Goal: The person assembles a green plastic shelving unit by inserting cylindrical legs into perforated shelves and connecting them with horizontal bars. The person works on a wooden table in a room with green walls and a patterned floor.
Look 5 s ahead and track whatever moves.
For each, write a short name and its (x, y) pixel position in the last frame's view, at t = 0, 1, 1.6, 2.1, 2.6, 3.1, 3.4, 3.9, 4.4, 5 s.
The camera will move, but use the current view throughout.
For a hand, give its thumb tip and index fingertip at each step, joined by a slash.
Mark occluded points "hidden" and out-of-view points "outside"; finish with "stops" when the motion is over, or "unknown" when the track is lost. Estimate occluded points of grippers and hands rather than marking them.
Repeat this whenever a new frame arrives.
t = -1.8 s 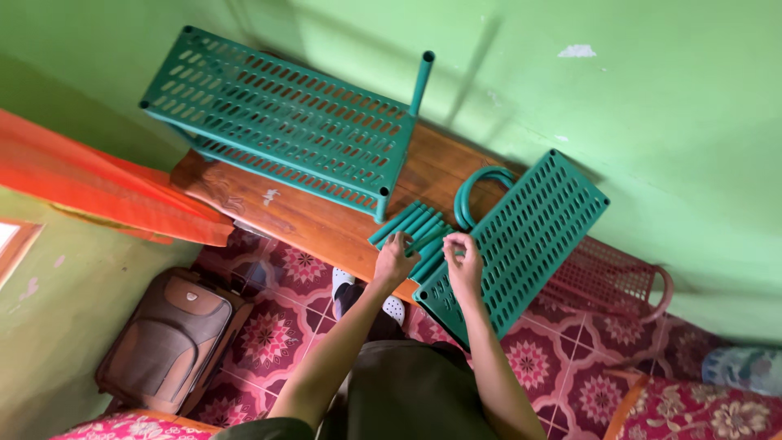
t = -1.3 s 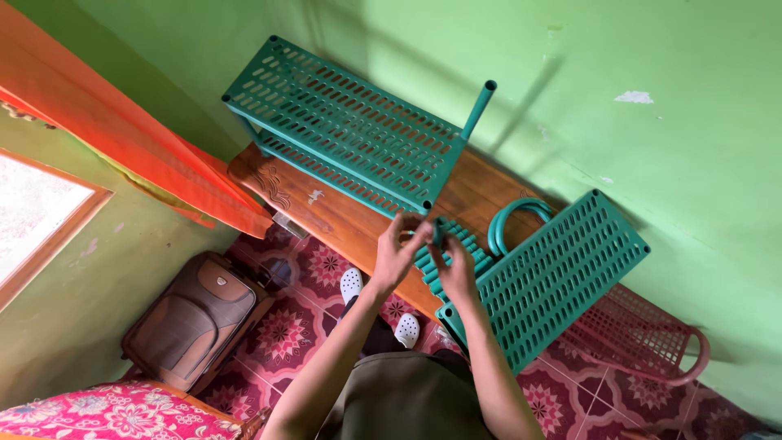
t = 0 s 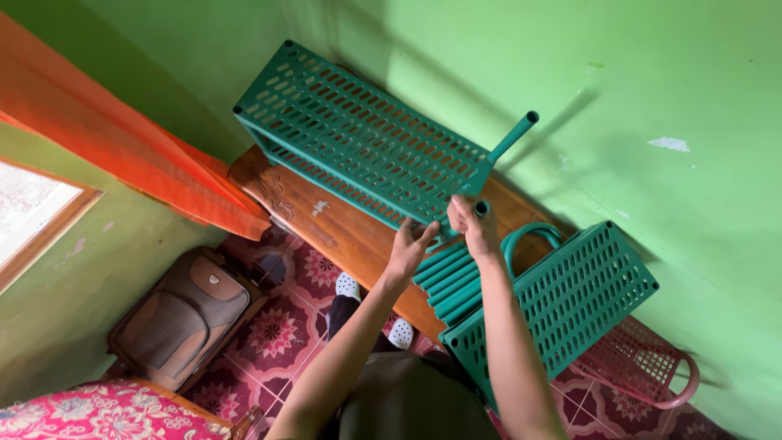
green two-tier plastic rack: (364, 141) (364, 141) (364, 141) (364, 141) (349, 119) (396, 151) (411, 163) (395, 154) (400, 155) (392, 138)
green plastic tube leg: (468, 218) (464, 210) (464, 210) (464, 210) (464, 210) (533, 207) (557, 206) (535, 182) (539, 180) (533, 167)
green plastic tube leg: (440, 255) (434, 264) (431, 259) (390, 242) (391, 209) (452, 228) (446, 230) (384, 193) (304, 108) (266, 43)
left hand: (436, 225)/(432, 222) (425, 268)/(419, 255) (405, 265)/(406, 253) (373, 230)/(364, 213) (304, 131)/(306, 133) (359, 176)/(358, 175) (377, 194)/(375, 198) (297, 186)/(286, 191) (279, 159)/(277, 159) (289, 106)/(281, 80)
right hand: (458, 196)/(469, 222) (462, 245)/(472, 234) (439, 286)/(450, 269) (383, 243)/(388, 238) (394, 185)/(392, 194) (461, 204)/(470, 208) (451, 206)/(482, 208) (381, 172)/(380, 176) (299, 79)/(305, 97) (258, 20)/(267, 34)

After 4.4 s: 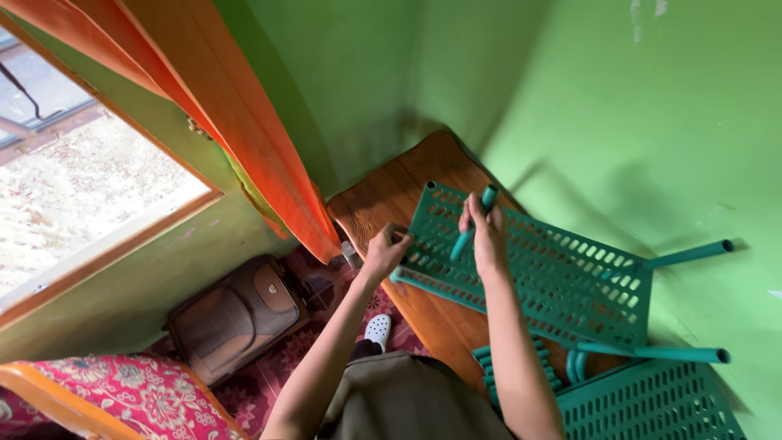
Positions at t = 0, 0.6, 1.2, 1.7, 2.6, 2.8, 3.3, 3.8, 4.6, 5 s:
green two-tier plastic rack: (528, 271) (530, 260) (523, 249) (524, 255) (529, 280) (522, 272) stops
green plastic tube leg: (678, 354) (677, 341) (677, 341) (677, 341) (676, 371) (670, 362) stops
green plastic tube leg: (473, 224) (452, 158) (451, 162) (448, 164) (443, 174) (437, 167) stops
green plastic tube leg: (525, 369) (525, 369) (525, 369) (525, 369) (525, 369) (525, 369) (512, 351) (514, 366) (418, 273) (404, 238)
left hand: (411, 236)/(404, 231) (436, 193)/(435, 168) (441, 173)/(438, 161) (438, 177)/(436, 164) (493, 254)/(480, 268) (526, 311)/(508, 317) (480, 370)/(485, 347) (490, 364)/(493, 351) (417, 243)/(421, 252) (410, 214)/(412, 220)
right hand: (474, 195)/(470, 207) (446, 127)/(448, 138) (447, 122)/(454, 151) (445, 123)/(448, 153) (508, 265)/(505, 279) (537, 323)/(531, 330) (534, 387)/(530, 387) (517, 385)/(524, 376) (410, 277)/(417, 265) (397, 250)/(402, 243)

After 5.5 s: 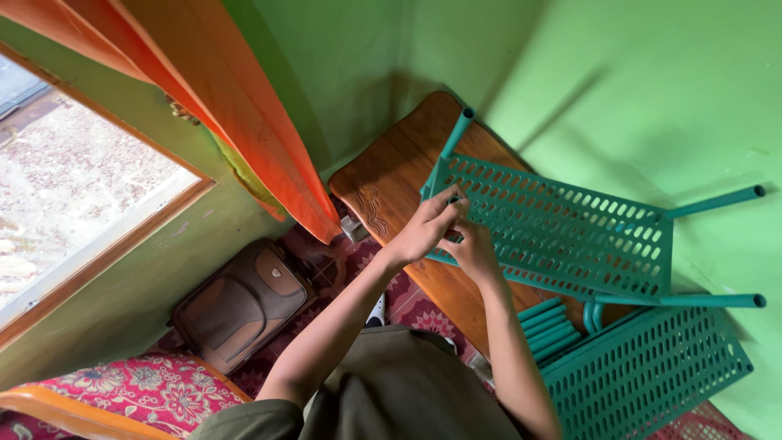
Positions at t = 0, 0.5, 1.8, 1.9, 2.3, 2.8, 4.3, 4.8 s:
green plastic tube leg: (450, 220) (446, 222) (451, 231) (450, 241) (458, 238) stops
green perforated shelf panel: (638, 370) (638, 370) (638, 370) (638, 370) (638, 370) (638, 370) (623, 392) (636, 393)
left hand: (460, 206)/(459, 212) (456, 215)/(458, 223) (452, 217)/(448, 237) (445, 220)/(448, 239) (439, 248)/(406, 226) (431, 232)/(422, 225) (556, 375)/(549, 352) (562, 380)/(563, 358)
right hand: (437, 238)/(442, 232) (434, 235)/(441, 225) (428, 248)/(440, 234) (427, 250)/(438, 234) (458, 267)/(474, 250) (486, 261)/(513, 241) (626, 435)/outside (637, 438)/(619, 429)

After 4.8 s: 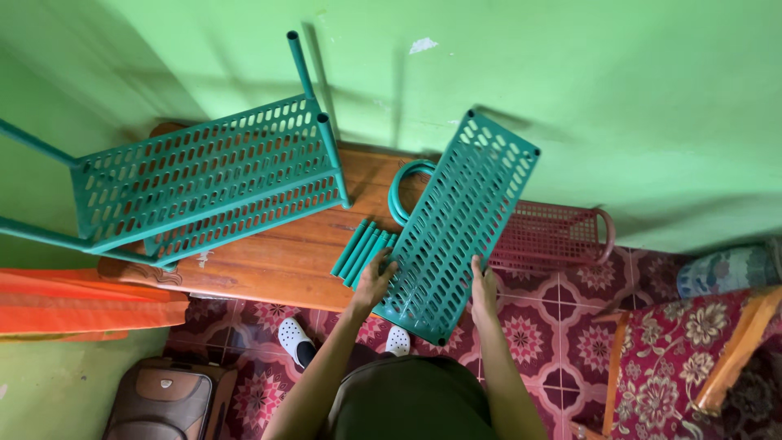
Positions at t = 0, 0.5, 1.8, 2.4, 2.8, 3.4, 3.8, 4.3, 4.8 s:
green perforated shelf panel: (458, 226) (461, 215) (125, 127) (140, 87) (154, 88) (175, 89) (173, 92) (153, 92) (152, 97)
left hand: (396, 264)/(391, 247) (375, 254)/(368, 241) outside outside outside/(20, 97) outside/(50, 97) outside/(30, 167) (37, 197)/(65, 221) (41, 197)/(66, 219)
right hand: (476, 256)/(472, 260) (472, 251)/(460, 238) (110, 214)/(159, 158) (80, 153)/(143, 109) (107, 150)/(161, 112) (109, 151)/(167, 116) (115, 148)/(162, 117) (119, 156)/(158, 127) (98, 166)/(157, 153)

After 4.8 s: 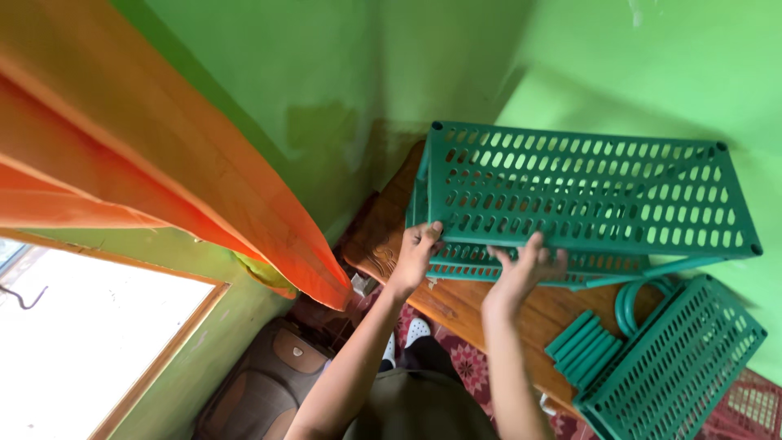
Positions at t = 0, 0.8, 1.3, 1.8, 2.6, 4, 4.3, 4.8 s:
green perforated shelf panel: (586, 189) (573, 195) (566, 197) (566, 197) (579, 216) (600, 224) (616, 219) (576, 215)
left hand: (437, 222)/(436, 244) (431, 224)/(428, 245) (403, 209)/(409, 232) (428, 245)/(410, 245) (670, 284)/(658, 271) (645, 303)/(600, 308) (757, 235)/(749, 214) (724, 203)/(687, 197)
right hand: (530, 236)/(562, 236) (421, 152)/(432, 125) (442, 165)/(453, 140) (604, 262)/(604, 251) (741, 298)/(692, 277) (690, 301)/(652, 294) (683, 241)/(704, 223) (691, 218)/(704, 203)

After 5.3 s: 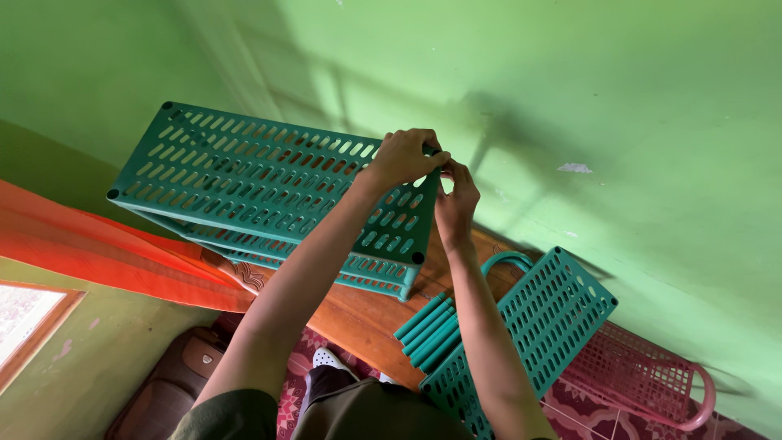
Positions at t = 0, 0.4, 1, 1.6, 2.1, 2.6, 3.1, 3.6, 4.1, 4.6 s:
green perforated shelf panel: (283, 180) (285, 184) (278, 179) (289, 202) stops
green plastic tube leg: hidden hidden hidden hidden (450, 369) (443, 357) (439, 352) (437, 378) (502, 283) (470, 253)
left hand: (447, 155)/(433, 156) (438, 155)/(431, 157) (445, 154)/(438, 153) (442, 316)/(430, 323) (438, 379)/(430, 360) (429, 364)/(422, 356) (428, 362)/(417, 356) (441, 371)/(432, 350) (437, 263)/(447, 250) (442, 234)/(457, 218)
right hand: (433, 175)/(441, 161) (443, 166)/(441, 158) (434, 170)/(441, 156) (463, 289)/(463, 298) (462, 383)/(460, 380) (465, 372)/(461, 370) (452, 364)/(459, 352) (438, 358)/(444, 346) (491, 258)/(490, 266) (459, 234)/(464, 251)

